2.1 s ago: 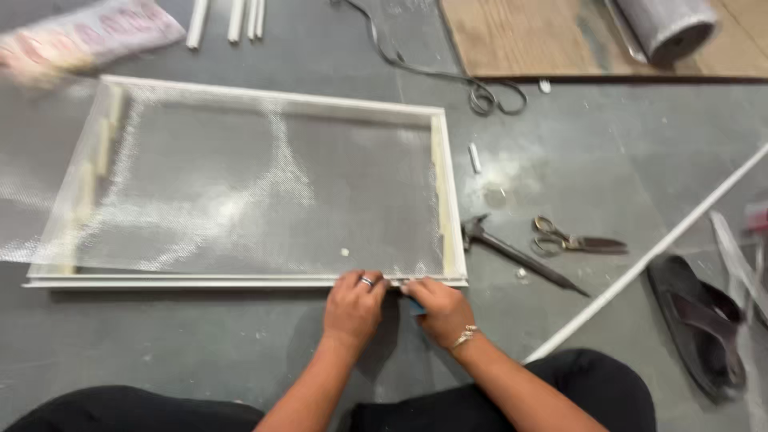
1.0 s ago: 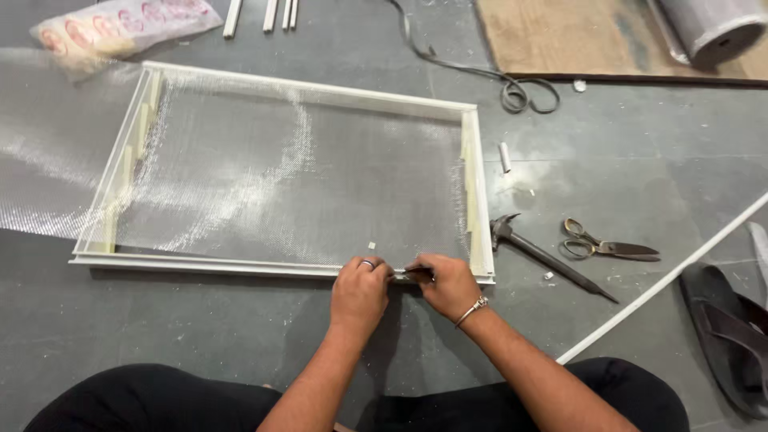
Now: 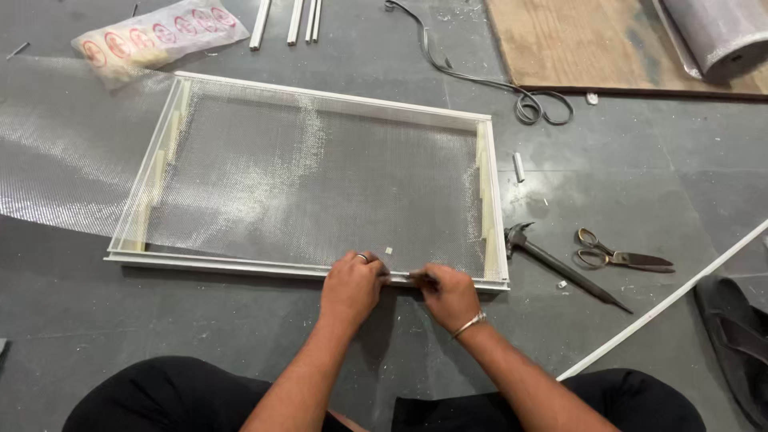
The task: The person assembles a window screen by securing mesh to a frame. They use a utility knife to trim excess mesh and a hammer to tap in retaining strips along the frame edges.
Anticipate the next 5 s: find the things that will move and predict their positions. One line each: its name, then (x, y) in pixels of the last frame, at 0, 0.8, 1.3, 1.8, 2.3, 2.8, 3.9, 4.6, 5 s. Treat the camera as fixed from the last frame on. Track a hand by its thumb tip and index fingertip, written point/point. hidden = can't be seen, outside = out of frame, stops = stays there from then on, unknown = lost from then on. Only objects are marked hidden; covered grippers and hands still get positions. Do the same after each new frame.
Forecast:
small blue and black blade tool: (420, 280) (421, 299) (426, 285) (405, 317) (407, 283) (407, 282) (388, 288) (376, 298) (372, 271)
white rectangular screen frame: (322, 185) (327, 192) (333, 192) (328, 192) (335, 190) (342, 195) stops
left hand: (385, 278)/(382, 275) (385, 286)/(391, 283) (394, 293)/(393, 283) (386, 293)/(387, 284) (377, 286)/(379, 277) (373, 286)/(374, 278) (356, 279)/(364, 274) (342, 287)/(344, 271) (337, 277)/(343, 270)
right hand: (419, 284)/(414, 272) (422, 299)/(419, 286) (415, 290)/(416, 281) (416, 310)/(406, 295) (403, 287)/(402, 280) (402, 286)/(398, 277) (386, 295)/(384, 284) (378, 298)/(372, 286) (364, 278)/(364, 270)

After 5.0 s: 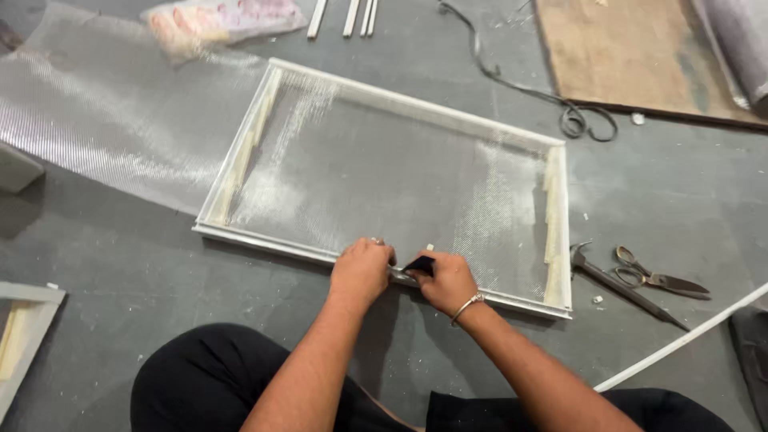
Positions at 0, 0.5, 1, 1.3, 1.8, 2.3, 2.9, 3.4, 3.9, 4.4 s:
small blue and black blade tool: (419, 265) (411, 267) (412, 276) (415, 258) (417, 261) (399, 278) (398, 262) (397, 253) (391, 262) (372, 279)
white rectangular screen frame: (398, 187) (399, 190) (405, 184) (401, 189) (389, 181) (383, 172) (391, 181) (398, 182) (401, 185) (391, 180)
left hand: (384, 268)/(390, 262) (378, 266)/(384, 257) (376, 266)/(386, 255) (373, 267)/(372, 256) (377, 267)/(375, 253) (371, 258)/(374, 252) (365, 258)/(374, 249) (362, 254)/(371, 246) (355, 255)/(361, 242) (349, 254)/(358, 244)
right hand: (411, 271)/(411, 264) (406, 268)/(407, 261) (407, 279)/(401, 263) (405, 266)/(401, 257) (406, 269)/(406, 261) (409, 284)/(401, 270) (395, 268)/(394, 259) (394, 259)/(390, 250) (386, 264)/(383, 255) (382, 280)/(376, 262)

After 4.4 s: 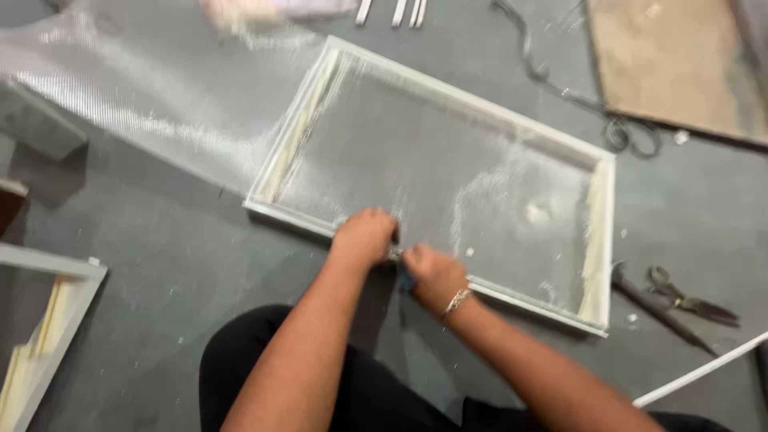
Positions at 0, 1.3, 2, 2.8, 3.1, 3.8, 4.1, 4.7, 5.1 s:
small blue and black blade tool: (406, 278) (425, 241) (411, 240) (398, 242) (391, 240) (387, 231) (373, 236) (364, 217) (349, 209)
left hand: (384, 251)/(393, 241) (259, 200)/(252, 199) (262, 202)/(254, 200) (262, 204)/(255, 201) (261, 205)/(254, 203) (264, 205)/(258, 202) (265, 204)/(257, 202) stops
right hand: (415, 281)/(411, 262) (410, 248)/(411, 241) (396, 244)/(399, 239) (388, 249)/(388, 240) (376, 242)/(378, 236) (368, 234)/(369, 229) (367, 244)/(367, 235) (350, 226)/(351, 220) (340, 216)/(342, 211)

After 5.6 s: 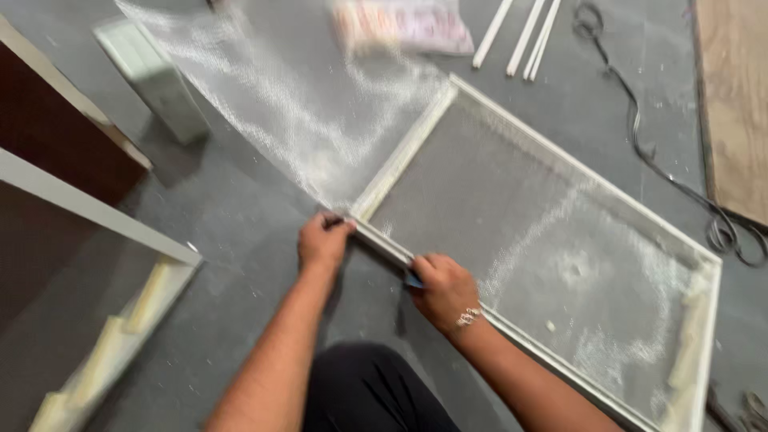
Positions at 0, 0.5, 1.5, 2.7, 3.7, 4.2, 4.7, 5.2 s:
small blue and black blade tool: (413, 277) (401, 268) (402, 232) (385, 213) (375, 205) (453, 235) (385, 225) (413, 242)
right hand: (420, 271)/(418, 263) (403, 268)/(404, 256) (388, 235)/(397, 228) (370, 218)/(376, 211) (365, 214)/(370, 207) (429, 241)/(430, 235) (380, 231)/(380, 221) (404, 248)/(407, 240)

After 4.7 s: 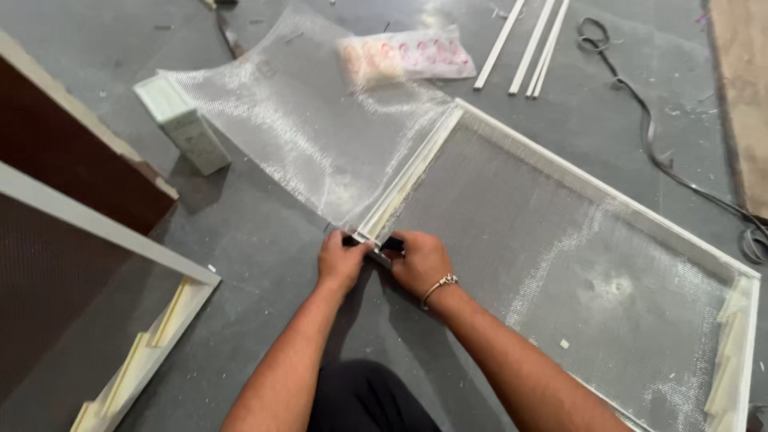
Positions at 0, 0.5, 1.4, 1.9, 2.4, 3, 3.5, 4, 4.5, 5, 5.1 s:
small blue and black blade tool: (392, 245) (421, 264) (413, 249) (424, 265) (455, 287) (477, 302) (487, 312) (531, 344) (545, 364) (579, 367) (571, 376)
left hand: (370, 244)/(352, 238) (371, 244)/(352, 239) (374, 246)/(352, 239) (375, 247)/(353, 241) (373, 246)/(347, 236) (432, 290)/(436, 286) (435, 298)/(440, 296) (462, 324)/(470, 320) (480, 339)/(487, 336) (487, 345)/(493, 339) (502, 355)/(505, 345)
right hand: (388, 251)/(388, 241) (412, 267)/(415, 259) (404, 260)/(409, 251) (419, 273)/(422, 261) (439, 287)/(438, 279) (457, 305)/(454, 293) (473, 315)/(473, 302) (505, 339)/(505, 327) (518, 354)/(516, 342) (540, 359)/(536, 350) (548, 371)/(543, 361)

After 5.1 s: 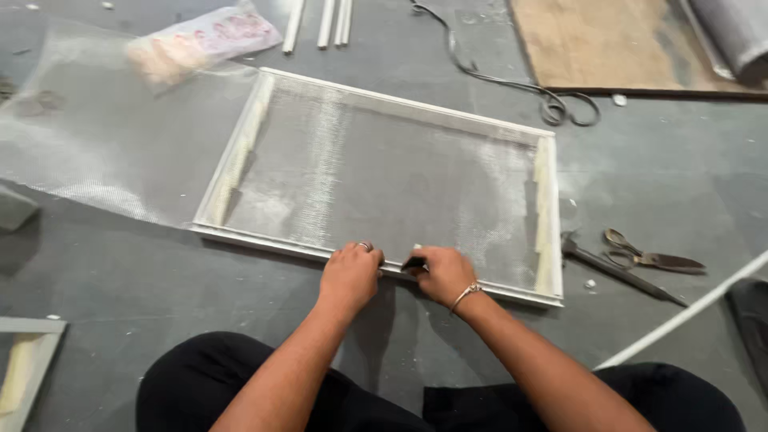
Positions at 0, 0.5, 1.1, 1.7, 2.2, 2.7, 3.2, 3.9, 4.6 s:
small blue and black blade tool: (414, 263) (456, 271) (526, 271) (572, 274) (568, 273) (607, 297) stops
long white retaining strip: (689, 313) (689, 313) (689, 313) (689, 313) (689, 313) outside outside (534, 276) (537, 319)
white rectangular screen frame: (394, 184) (396, 182) (402, 181) (414, 178) (417, 175) (432, 173) (434, 190) stops
left hand: (376, 274)/(377, 266) (384, 276)/(392, 266) (393, 273)/(395, 270) (392, 267)/(391, 262) (396, 266)/(393, 260) (431, 278)/(424, 269) (436, 263)/(430, 257) (287, 256)/(303, 242) (311, 259)/(319, 246)
right hand: (414, 270)/(409, 264) (450, 274)/(446, 268) (504, 282)/(502, 275) (553, 285)/(549, 275) (556, 288)/(562, 277) (620, 339)/(609, 325) (608, 278)/(604, 270) (493, 271)/(490, 256) (531, 304)/(516, 285)

